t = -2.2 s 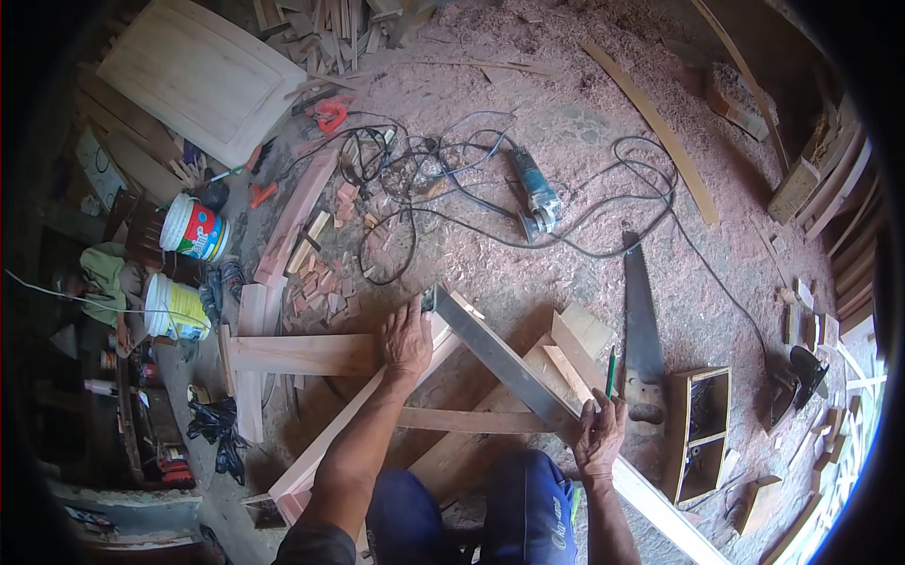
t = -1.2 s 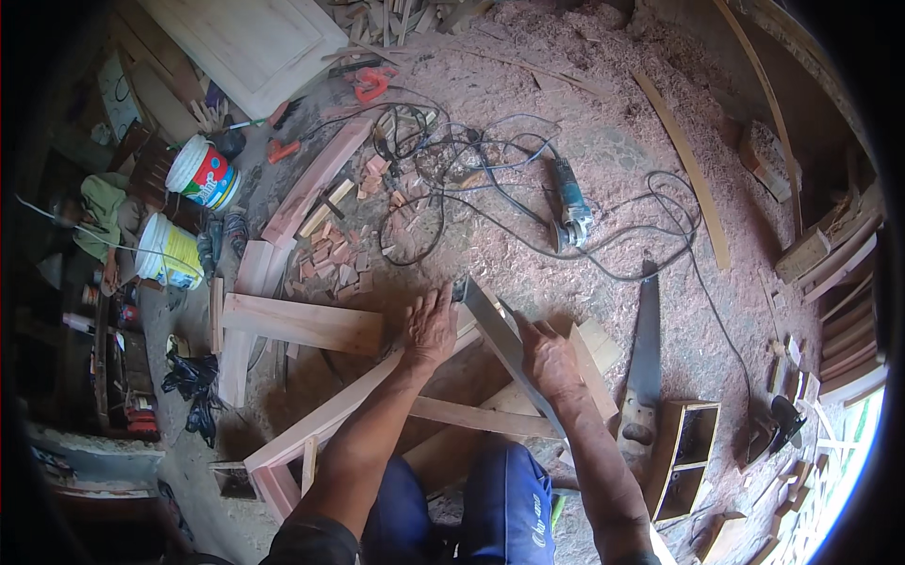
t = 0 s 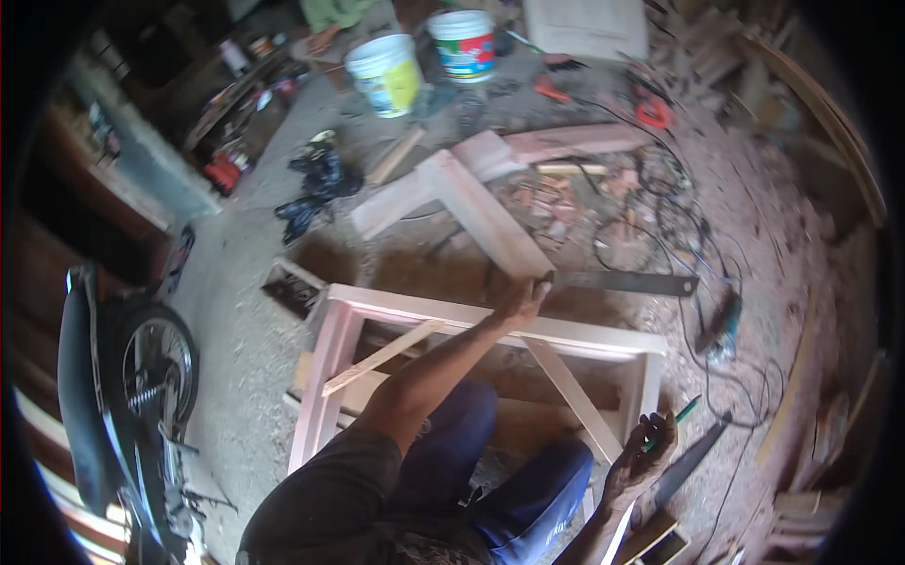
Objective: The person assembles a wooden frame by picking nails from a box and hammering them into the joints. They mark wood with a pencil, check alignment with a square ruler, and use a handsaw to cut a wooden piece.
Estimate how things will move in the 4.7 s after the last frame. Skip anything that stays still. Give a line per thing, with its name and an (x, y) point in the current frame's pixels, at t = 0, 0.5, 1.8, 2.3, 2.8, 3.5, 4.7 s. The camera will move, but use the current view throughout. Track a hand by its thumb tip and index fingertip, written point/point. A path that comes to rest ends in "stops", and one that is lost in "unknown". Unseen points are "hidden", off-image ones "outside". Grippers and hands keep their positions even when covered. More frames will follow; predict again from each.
metal square ruler: (608, 282) (361, 324) (377, 337) (380, 346) (377, 352) (361, 269) outside
green pencil: (679, 417) (455, 306) (456, 276) (380, 260) (375, 274) (406, 231) hidden
left hand: (546, 286)/(535, 287) (401, 283)/(420, 288) (413, 286)/(405, 276) (418, 289)/(412, 279) (416, 291)/(412, 277) (415, 292)/(409, 268) (466, 306)/(465, 279)
right hand: (646, 429)/(667, 413) (435, 311)/(436, 307) (428, 285)/(435, 282) (355, 256)/(367, 268) (356, 281)/(366, 282) (388, 233)/(393, 236) outside

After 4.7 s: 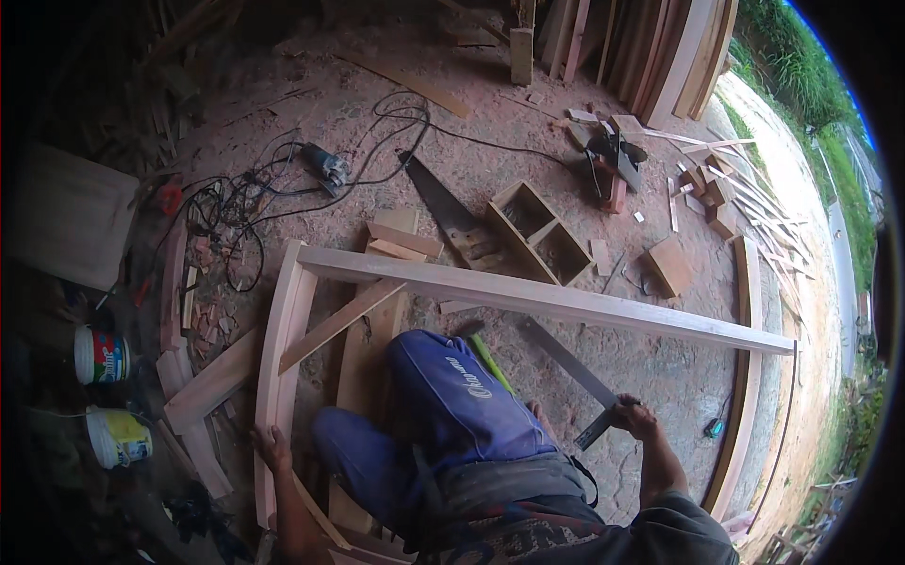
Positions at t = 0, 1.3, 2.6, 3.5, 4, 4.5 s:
metal square ruler: (580, 374) (562, 349) stops
handsaw: (450, 212) (450, 212) (450, 212) (391, 209) (351, 240) (345, 247)
left hand: (272, 427)/(254, 424) (290, 412)/(270, 404) (291, 336)/(273, 335) (308, 258)/(308, 263) (302, 255)/(306, 272) (296, 264)/(295, 281)
right hand: (615, 405)/(612, 401) (470, 272)/(479, 256) (508, 274)/(481, 262) (469, 248)/(454, 231) (400, 252)/(389, 237) (399, 258)/(388, 240)

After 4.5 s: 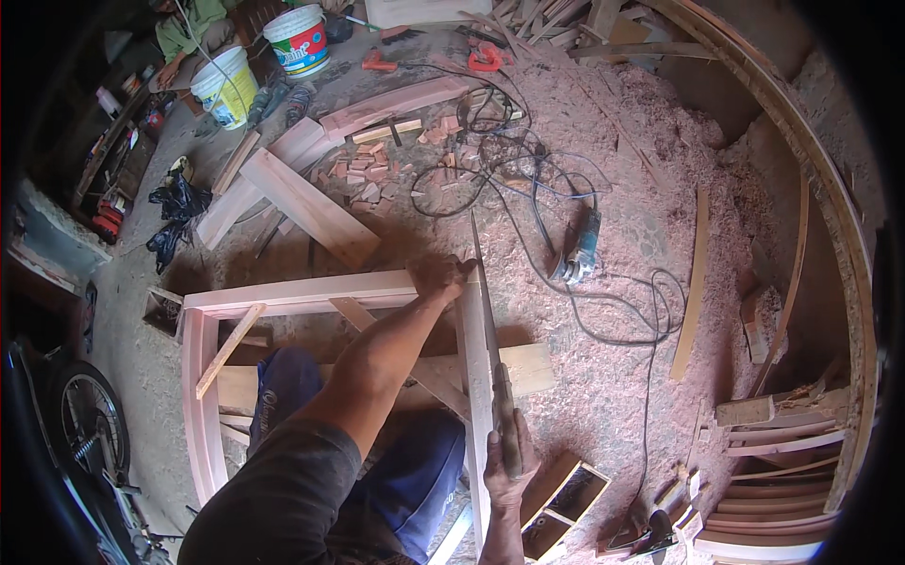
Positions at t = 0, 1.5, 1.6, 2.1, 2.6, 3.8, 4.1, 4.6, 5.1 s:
handsaw: (493, 353) (501, 382) (506, 399) (509, 409) (512, 413) (491, 316) (490, 401) (501, 409) (497, 410)
left hand: (466, 264)/(448, 267) (467, 268)/(456, 267) (475, 270)/(462, 274) (482, 271)/(468, 278) (469, 274)/(465, 275) (468, 263)/(455, 267) stops
right hand: (494, 431)/(511, 412) (502, 462)/(514, 441) (506, 487)/(518, 466) (506, 497)/(520, 476) (503, 495)/(516, 474) (487, 368)/(499, 339) (497, 454)/(507, 424) (496, 462)/(511, 434) (489, 456)/(505, 428)

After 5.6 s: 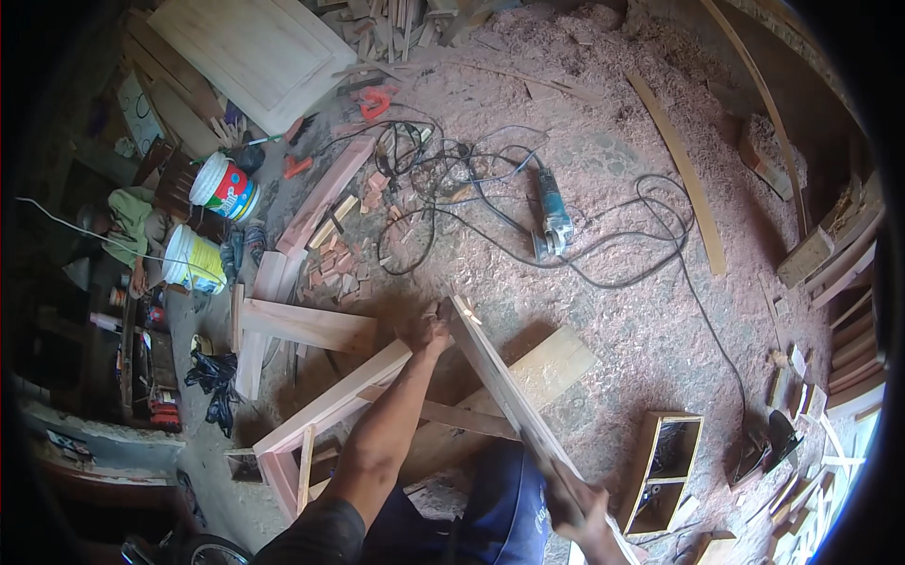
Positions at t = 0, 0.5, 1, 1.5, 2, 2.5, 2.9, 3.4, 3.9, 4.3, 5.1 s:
handsaw: (523, 421) (524, 426) (527, 419) (526, 420) (519, 411) (552, 357) (628, 355) (612, 348) (616, 362) stops
left hand: (452, 302)/(442, 311) (445, 301)/(436, 306) (413, 337)/(406, 334) (415, 334)/(407, 331) (416, 338)/(408, 334) (414, 327)/(406, 324) (418, 357)/(412, 332) (341, 443)/(339, 431) (364, 531)/(366, 528) (377, 524)/(370, 517) (359, 515)/(373, 506)
right hand: (543, 477)/(544, 441) (544, 473)/(542, 439) (545, 469)/(543, 436) (547, 477)/(546, 445) (538, 460)/(538, 425) (550, 447)/(560, 417) (605, 431)/(598, 405) (607, 441)/(605, 415) (569, 500)/(572, 496) (552, 495)/(556, 492) (554, 512)/(560, 510)

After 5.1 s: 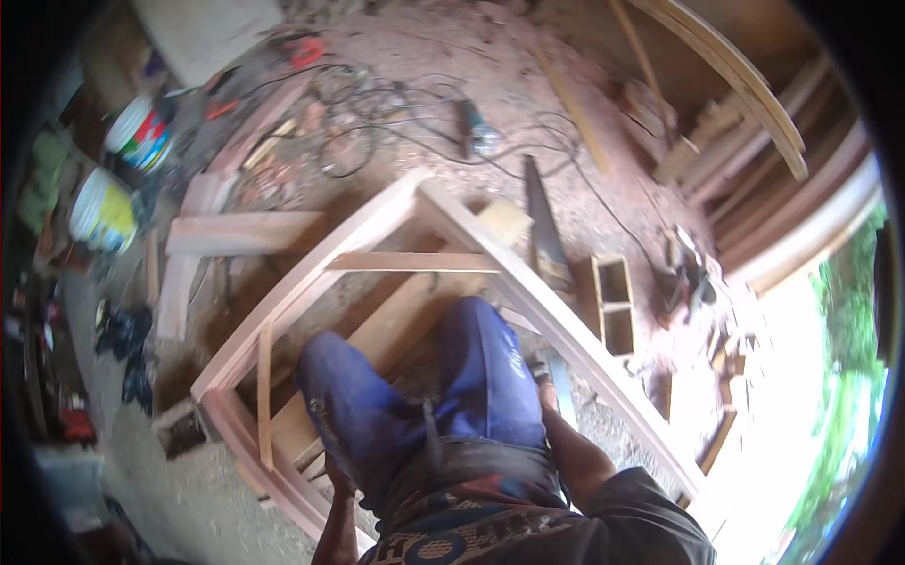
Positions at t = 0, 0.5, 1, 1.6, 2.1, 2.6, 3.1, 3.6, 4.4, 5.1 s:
green-handled hammer: (543, 381) (544, 443) (561, 443) (583, 451) (578, 336) (571, 326) (576, 330) (566, 314) (575, 317) (378, 118)
left hand: (331, 447)/(342, 433) (318, 429)/(319, 420) (319, 419)/(320, 411) (318, 435)/(316, 425) (336, 462)/(333, 452) (340, 447)/(337, 438) (329, 451)/(320, 440) (304, 403)/(290, 387) (337, 236)/(327, 236) (314, 216)/(307, 225)
right hand: (525, 388)/(529, 386) (531, 443)/(535, 441) (547, 441)/(553, 437) (580, 436)/(579, 432) (574, 323)/(573, 314) (565, 322)/(571, 314) (565, 319)/(572, 312) (559, 300)/(565, 294) (564, 311)/(568, 308) (382, 125)/(398, 130)

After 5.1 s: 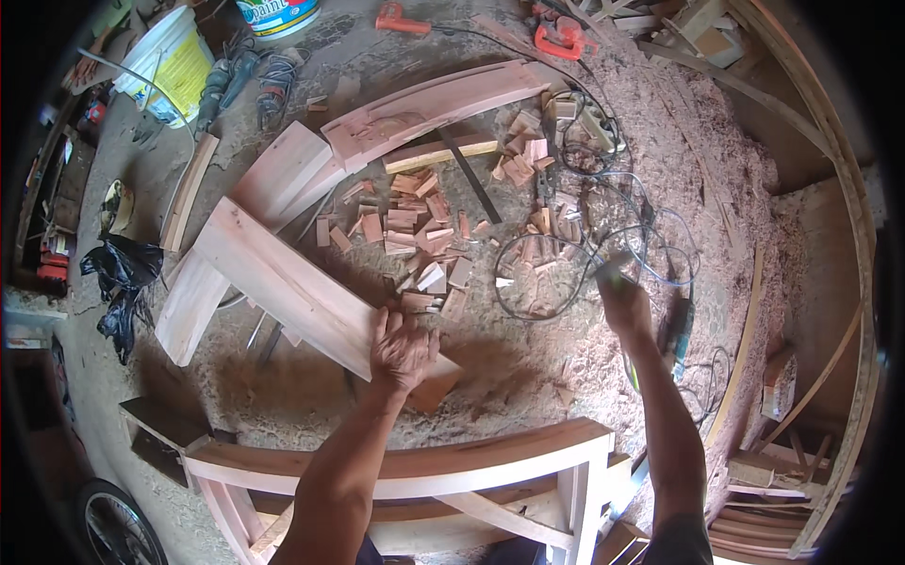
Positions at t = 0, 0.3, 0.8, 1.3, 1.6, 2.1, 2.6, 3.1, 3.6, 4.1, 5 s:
green-handled hammer: (619, 304) (587, 194) (577, 179) (617, 289) (612, 510) outside outside outside (659, 514) (730, 414) (684, 485)
wooden-handled chisel: (543, 198) (543, 198) (543, 198) (558, 208) (617, 409) (585, 464) (688, 396) (671, 382) (661, 384) (667, 390) (726, 375)
left hand: (434, 333)/(417, 334) (439, 338)/(425, 344) (437, 340)/(427, 350) (428, 337)/(418, 343) (462, 342)/(456, 338) (635, 453)/(611, 445) (700, 406)/(694, 401) (690, 394)/(682, 383) (681, 395)/(672, 377) (683, 403)/(677, 384) (728, 402)/(721, 389)
right hand: (602, 281)/(610, 294) (571, 191)/(586, 189) (555, 177)/(572, 177) (576, 262)/(580, 262) (597, 493)/(594, 479) (557, 551)/(564, 543) outside outside (658, 520)/(658, 504) (739, 423)/(742, 405) (684, 481)/(687, 466)

